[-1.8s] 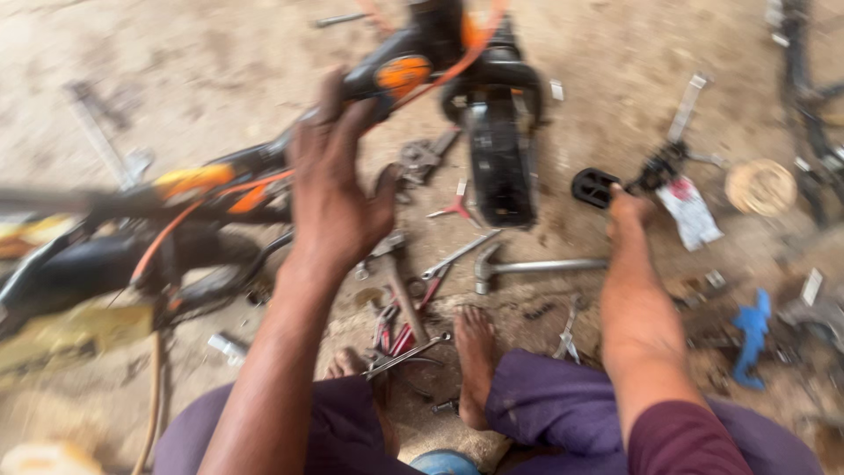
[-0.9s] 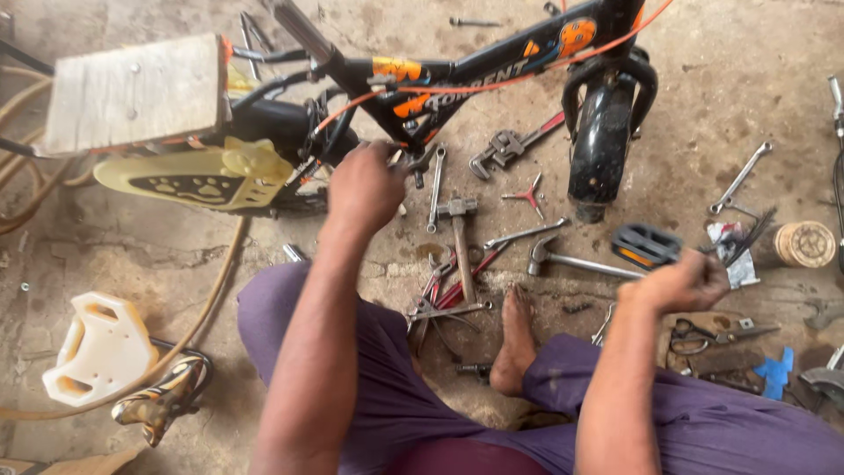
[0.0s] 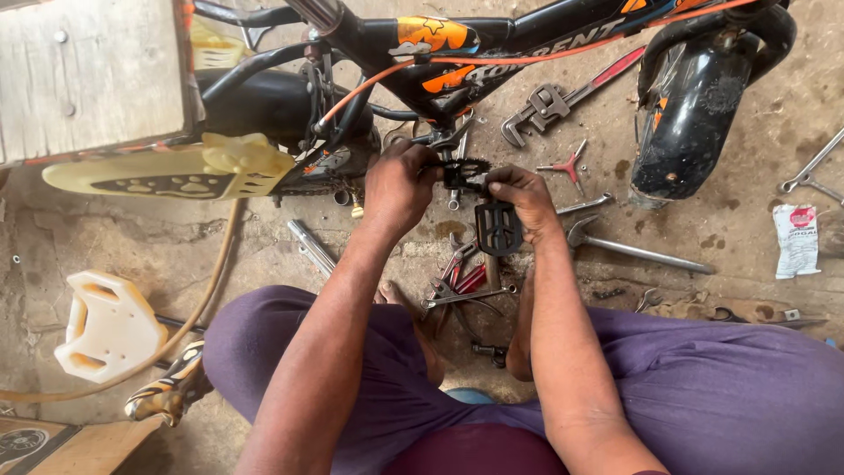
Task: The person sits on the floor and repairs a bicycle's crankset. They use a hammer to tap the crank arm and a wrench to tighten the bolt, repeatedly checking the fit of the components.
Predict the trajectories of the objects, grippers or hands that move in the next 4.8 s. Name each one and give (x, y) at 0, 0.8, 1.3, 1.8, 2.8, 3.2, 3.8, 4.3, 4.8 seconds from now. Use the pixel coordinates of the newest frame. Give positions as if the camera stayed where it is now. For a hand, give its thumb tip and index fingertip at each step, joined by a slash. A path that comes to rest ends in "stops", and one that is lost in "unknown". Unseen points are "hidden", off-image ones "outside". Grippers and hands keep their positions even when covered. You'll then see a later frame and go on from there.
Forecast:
black crank with chainring and pedal: (477, 195) (435, 172) (442, 169) (439, 172) (436, 164) (435, 164) (442, 162) (429, 148) (437, 157)
wooden-handled hammer: (492, 268) (492, 268) (492, 268) (492, 268) (478, 206) (495, 190) (475, 213) (474, 205) (493, 209)
left hand: (437, 172)/(431, 162) (428, 164)/(416, 143) (423, 168)/(415, 141) (424, 168)/(417, 146) (464, 161)/(460, 153) (434, 172)/(419, 171) (430, 174)/(436, 159) (428, 172)/(428, 162) (443, 167)/(432, 151)
right hand: (488, 189)/(486, 178) (434, 177)/(439, 170) (444, 173)/(441, 171) (446, 174)/(439, 170) (470, 223)/(488, 213) (477, 216)/(493, 203) (454, 232)/(460, 235) (461, 239)/(460, 235) (464, 231)/(467, 230)

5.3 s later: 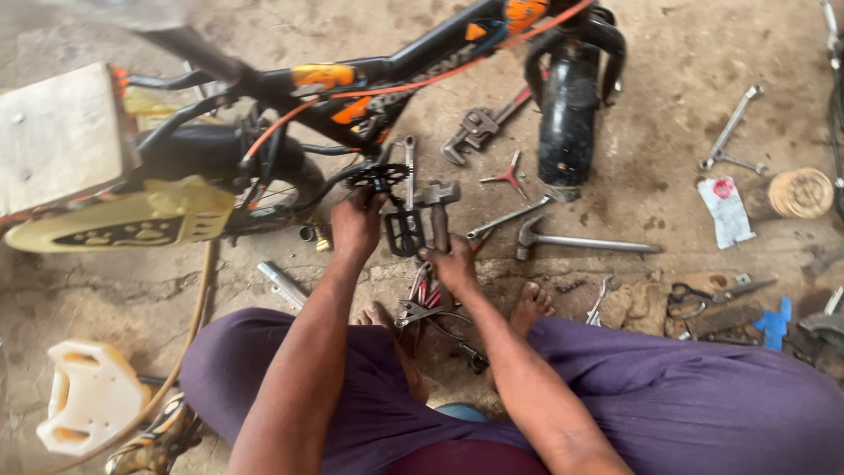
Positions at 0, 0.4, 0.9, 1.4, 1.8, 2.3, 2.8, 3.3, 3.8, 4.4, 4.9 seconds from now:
black crank with chainring and pedal: (386, 195) (372, 192) (364, 216) (377, 192) (377, 192) (390, 208) (403, 208) (399, 195) (390, 181) (409, 193) (371, 192)
wooden-handled hammer: (439, 224) (436, 207) stops
small silver cotter pin: hidden (618, 79) (612, 97) (722, 90) (450, 206) (380, 251) (406, 251) (409, 256) (413, 226) hidden hidden
left hand: (385, 194)/(379, 192) (431, 218)/(419, 216) (435, 218)/(427, 211) (456, 193)/(451, 183) (434, 204)/(444, 199) (356, 221)/(365, 230) (384, 222)/(382, 227) (387, 226)/(387, 227) (400, 222)/(384, 231) (447, 194)/(443, 207) (358, 186)/(364, 185)
right hand: (427, 249)/(434, 249) (587, 192)/(590, 191) (590, 116)/(598, 105) (699, 103)/(702, 98) (448, 198)/(454, 173) (393, 231)/(385, 219) (413, 227)/(405, 221) (417, 232)/(412, 228) (423, 226)/(424, 209) (505, 203)/(505, 195) (407, 181)/(408, 173)

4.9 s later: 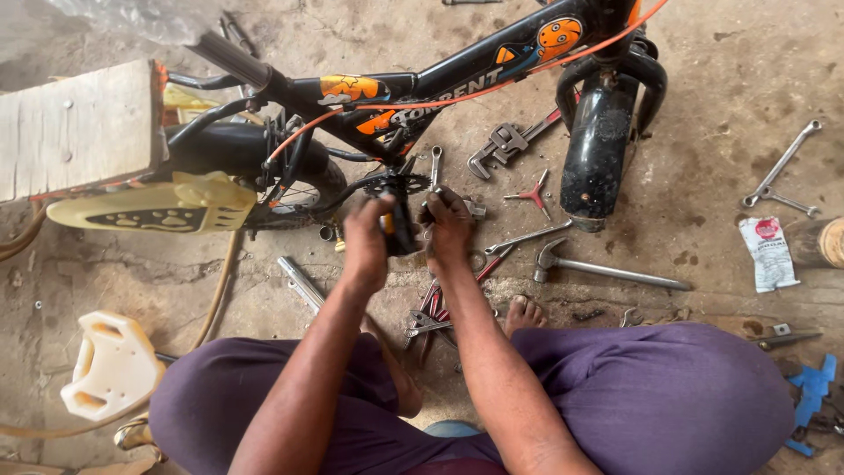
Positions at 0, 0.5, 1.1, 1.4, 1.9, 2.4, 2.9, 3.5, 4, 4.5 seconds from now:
wooden-handled hammer: (470, 214) (470, 214) (470, 214) (470, 214) (470, 214) (470, 214) (470, 214) (454, 235) (423, 312) (402, 295)
left hand: (385, 199)/(391, 198) (386, 216)/(371, 179) (390, 217)/(373, 180) (392, 217)/(375, 179) (384, 219)/(373, 184) (397, 224)/(385, 188) (374, 219)/(362, 188) (379, 221)/(369, 192) (390, 215)/(375, 186) (388, 217)/(374, 192)
right hand: (434, 197)/(434, 188) (422, 189)/(432, 184) (421, 189)/(431, 189) (419, 192)/(426, 189) (414, 195)/(415, 196) (411, 213)/(407, 208) (493, 221)/(495, 214) (461, 252)/(479, 239) (430, 269)/(433, 265) (417, 284)/(420, 270)

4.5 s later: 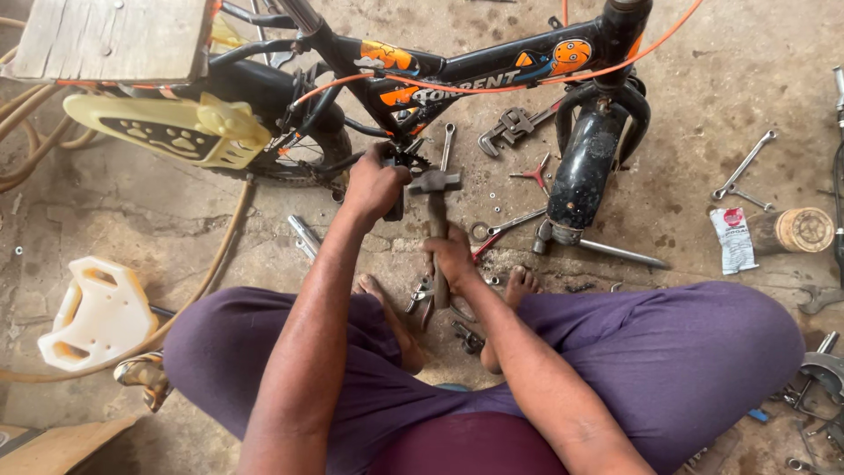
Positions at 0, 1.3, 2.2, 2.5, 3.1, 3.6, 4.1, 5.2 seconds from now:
black crank with chainring and pedal: (401, 166) (390, 168) (396, 176) (430, 175) (386, 180) (432, 174) (418, 188) (418, 188)
wooden-handled hammer: (438, 222) (480, 173) (450, 242) (458, 261) (448, 236) (469, 251) stops
left hand: (403, 174)/(389, 150) (376, 182)/(365, 184) (382, 216)/(371, 211) (466, 215)/(457, 213) (380, 205)/(371, 206) (462, 189)/(449, 189) (551, 171)/(530, 161) (733, 273)/(727, 261)
right hand: (421, 247)/(424, 233) (478, 195)/(474, 199) (439, 249)/(442, 254) (464, 236)/(460, 244) (449, 237)/(464, 230) (507, 207)/(507, 199) (544, 196)/(555, 179) (796, 262)/(782, 247)

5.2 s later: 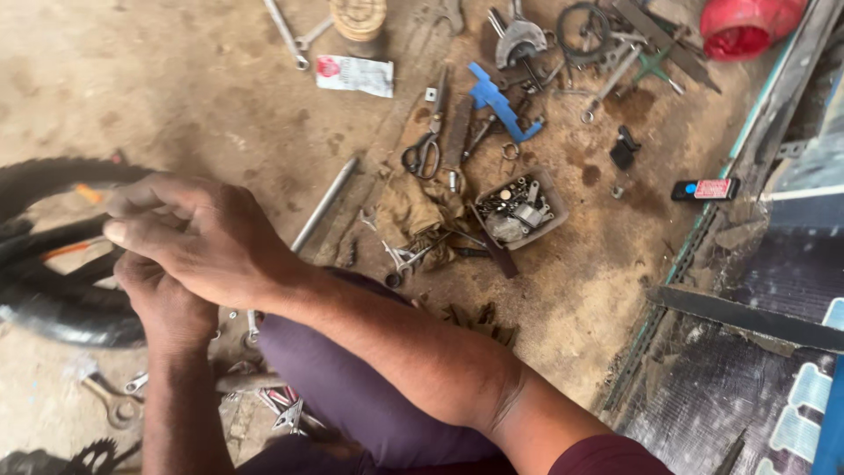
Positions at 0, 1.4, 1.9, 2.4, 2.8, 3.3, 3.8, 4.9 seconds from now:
black crank with chainring and pedal: (92, 459) (92, 459) (92, 459) (92, 459) (92, 459) (85, 432) outside outside
red-handled slip-joint pliers: (274, 400) (274, 400) (274, 400) (259, 393) (264, 401) (270, 368) (206, 394) outside
left hand: (192, 233)/(189, 218) outside outside outside outside/(93, 472) (161, 397)/(158, 402) (59, 458)/(69, 447) outside/(56, 463)
right hand: (120, 239)/(121, 221) outside (195, 379)/(189, 371) (254, 376)/(250, 353) (248, 390)/(243, 359) (258, 358)/(266, 349) (195, 381)/(193, 377) (78, 462)/(84, 455)

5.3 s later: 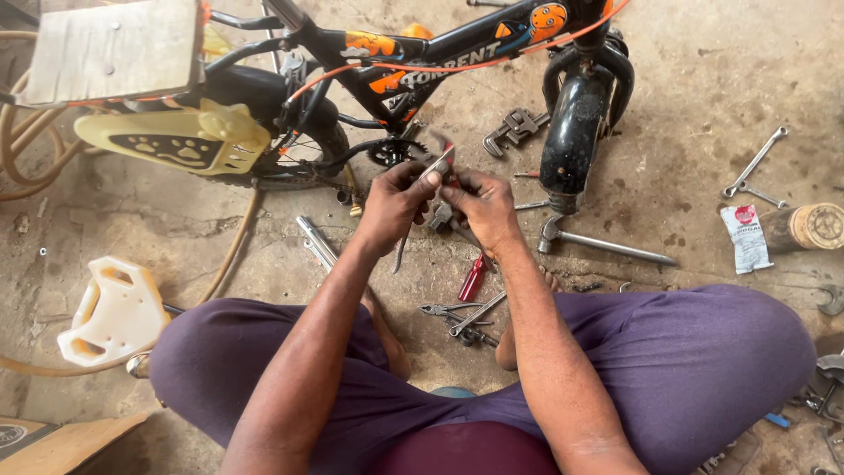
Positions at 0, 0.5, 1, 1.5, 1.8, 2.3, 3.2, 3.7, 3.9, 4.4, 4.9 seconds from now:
black and orange child's bicycle: (380, 74) (380, 74) (380, 74) (380, 74) (380, 74) (380, 74) (386, 64) (390, 43) (384, 38) (417, 84) (395, 112)
black crank with chainring and pedal: (398, 154) (398, 154) (398, 154) (398, 154) (398, 154) (405, 175) (403, 157) stops
red-handled slip-joint pliers: (433, 178) (424, 186) (434, 215) (411, 205) (438, 181) (484, 205) (430, 239) stops
left hand: (436, 178)/(439, 173) (431, 185)/(432, 179) (422, 204)/(420, 201) (406, 178)/(409, 182) (394, 194)/(380, 203) (438, 195)/(421, 192) (140, 104)/(142, 114) (172, 153)/(171, 149) (180, 187)/(180, 184) (223, 143)/(223, 146) (240, 145)/(242, 148)
right hand: (443, 192)/(443, 189) (433, 198)/(429, 192) (417, 239)/(411, 241) (392, 245)/(384, 243) (440, 214)/(439, 210) (481, 227)/(493, 203) (383, 71)/(404, 40) (394, 49)/(410, 11) (383, 42)/outside (414, 50)/(413, 23) (407, 60)/(409, 31)

